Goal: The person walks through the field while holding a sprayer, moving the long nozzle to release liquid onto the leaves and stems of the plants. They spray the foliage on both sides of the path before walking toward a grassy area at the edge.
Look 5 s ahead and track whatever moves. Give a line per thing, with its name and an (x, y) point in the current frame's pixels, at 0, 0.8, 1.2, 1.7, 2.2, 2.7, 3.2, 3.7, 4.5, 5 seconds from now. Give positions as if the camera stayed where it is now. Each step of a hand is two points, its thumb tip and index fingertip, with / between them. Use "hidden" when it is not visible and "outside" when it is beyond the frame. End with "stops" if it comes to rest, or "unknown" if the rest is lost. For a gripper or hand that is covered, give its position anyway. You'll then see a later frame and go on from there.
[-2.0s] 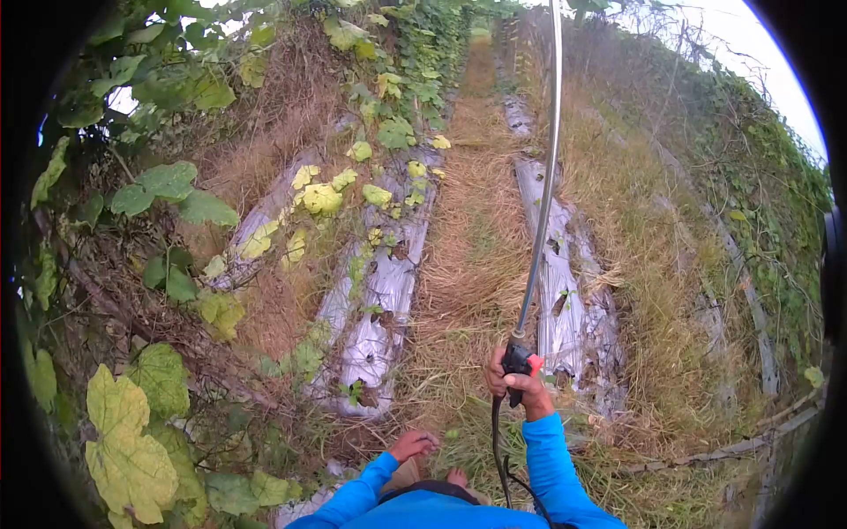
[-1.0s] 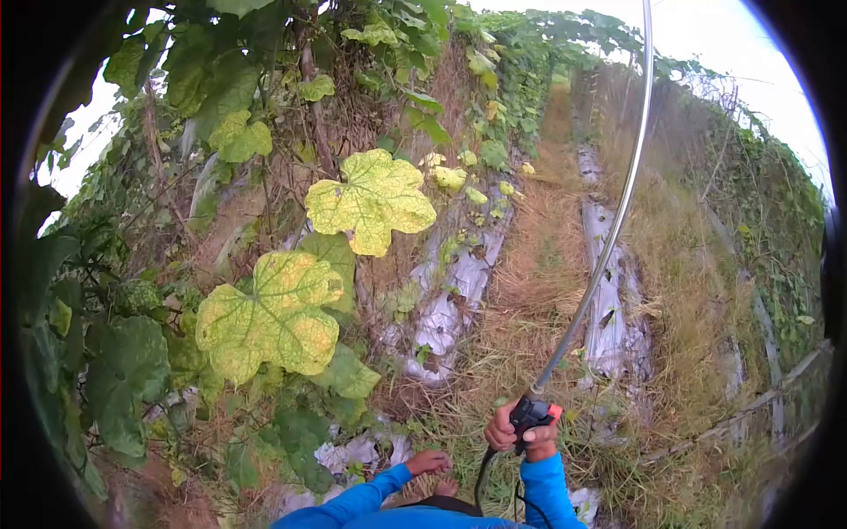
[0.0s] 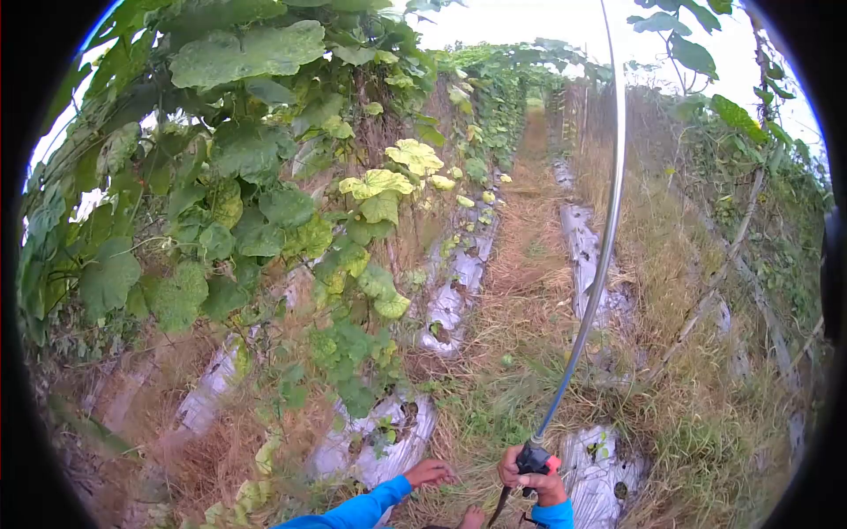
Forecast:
sprayer wand with black and red handle: (607, 251) outside hidden hidden hidden hidden hidden hidden hidden hidden
left hand: (444, 472)/(450, 476) outside outside unknown
right hand: (522, 482)/(517, 471) outside unknown

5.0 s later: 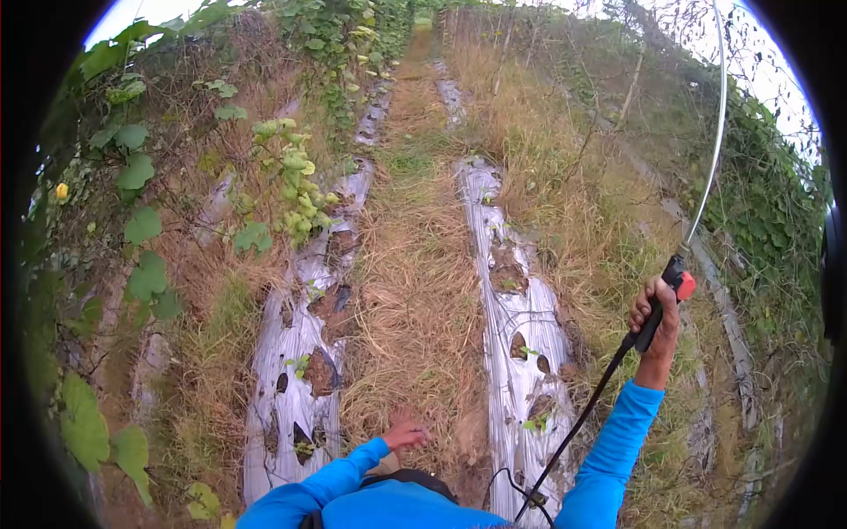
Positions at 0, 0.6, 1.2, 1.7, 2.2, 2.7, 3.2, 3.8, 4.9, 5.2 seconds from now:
sprayer wand with black and red handle: (712, 175) (501, 153) (392, 124) (271, 124) (195, 158) (152, 169) (142, 149) (157, 112) (548, 273) (666, 456)
left hand: (422, 437)/(428, 438) (377, 421)/(385, 423) (358, 409)/(366, 411) (348, 406)/(358, 406) (346, 413)/(354, 413) (339, 422)/(347, 421) (336, 428)/(344, 426) (342, 429)/(351, 427) (399, 475)/(406, 475) (397, 514)/(406, 513)
right hand: (665, 280)/(653, 293) (471, 277)/(459, 285) (391, 249)/(388, 256) (310, 224)/(308, 230) (230, 189)/(237, 221) (142, 135)/(151, 173) (121, 135)/(137, 155) (171, 116)/(176, 147) (500, 495)/(520, 483) outside

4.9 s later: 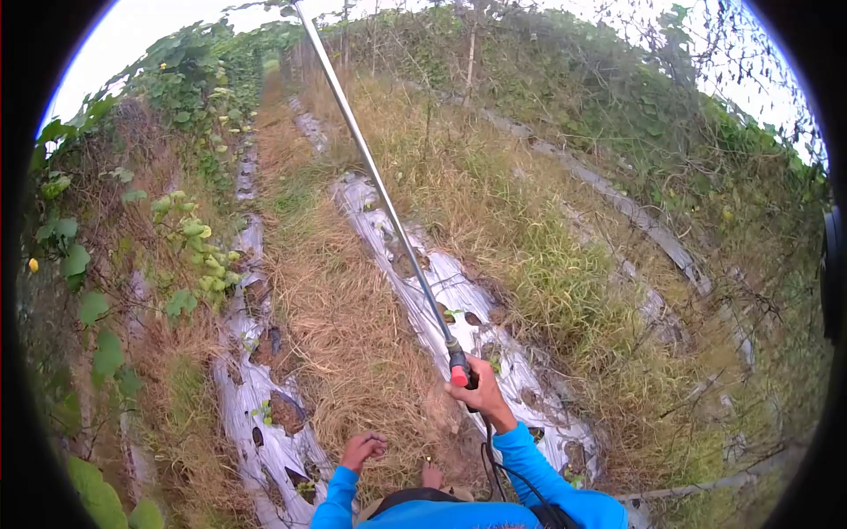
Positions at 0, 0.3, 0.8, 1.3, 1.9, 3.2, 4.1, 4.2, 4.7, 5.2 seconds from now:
sprayer wand with black and red handle: (385, 198) (554, 278) (726, 418) (736, 497) hidden hidden hidden hidden hidden hidden
left hand: (376, 441)/(383, 440) (398, 482)/(406, 479) outside outside outside unknown
right hand: (445, 387)/(459, 374) (517, 438)/(535, 428) (630, 516)/(637, 507) outside unknown

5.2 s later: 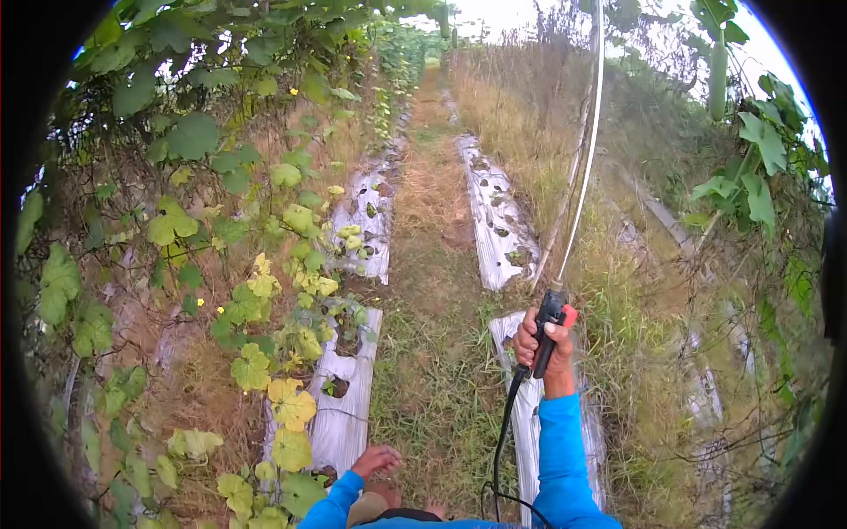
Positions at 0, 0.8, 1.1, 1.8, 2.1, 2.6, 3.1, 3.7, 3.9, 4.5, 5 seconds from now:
sprayer wand with black and red handle: (585, 185) (579, 382) (694, 480) outside hidden hidden hidden hidden hidden hidden hidden
left hand: (390, 456)/(397, 457) outside outside outside outside outside outside outside outside outside outside
right hand: (551, 326)/(537, 330) outside outside outside unknown

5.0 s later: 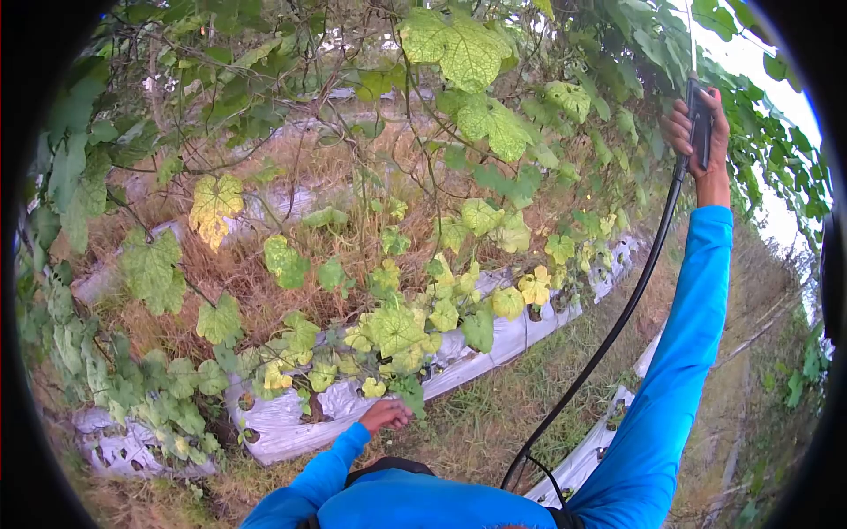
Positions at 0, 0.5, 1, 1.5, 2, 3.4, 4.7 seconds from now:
sprayer wand with black and red handle: (693, 73) (711, 66) (713, 67) (704, 67) (701, 72) outside hidden
left hand: (400, 411)/(407, 414) (402, 409)/(409, 412) (407, 413)/(415, 418) (404, 416)/(411, 420) (412, 407)/(418, 413) outside outside
right hand: (704, 93)/(686, 110) (714, 98)/(700, 121) (725, 108)/(707, 125) (706, 104)/(694, 126) (693, 101)/(686, 125) outside unknown

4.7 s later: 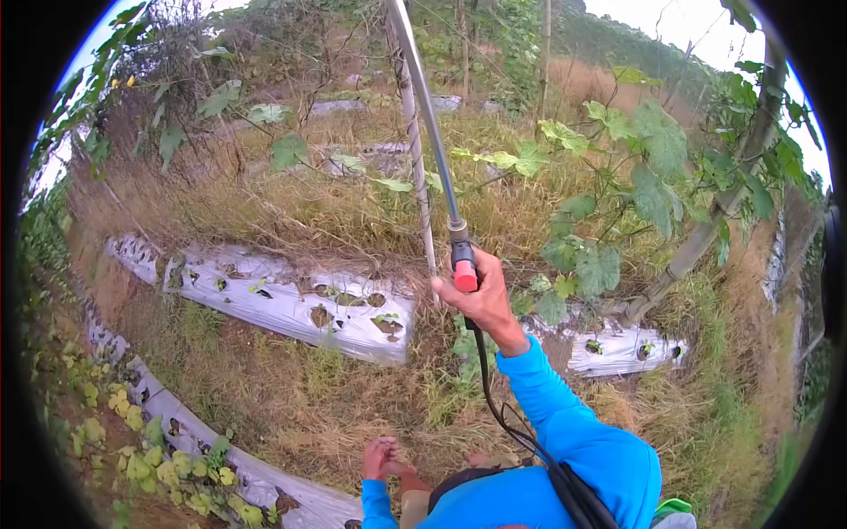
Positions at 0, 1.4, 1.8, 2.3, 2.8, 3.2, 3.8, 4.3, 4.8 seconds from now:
sprayer wand with black and red handle: (439, 156) (765, 146) (708, 198) (755, 319) hidden hidden hidden hidden hidden
left hand: (385, 446)/(390, 441) (537, 485)/(539, 479) (593, 462)/(593, 456) (624, 493)/(619, 487) (657, 508)/(652, 502) (683, 491)/(676, 486) (718, 468)/(711, 467) (727, 475)/(720, 476) (732, 465)/(725, 466)
right hand: (433, 283)/(455, 277) (729, 233)/(722, 236) (705, 371)/(685, 369) (727, 433)/(710, 442) (756, 469)/(744, 474) unknown

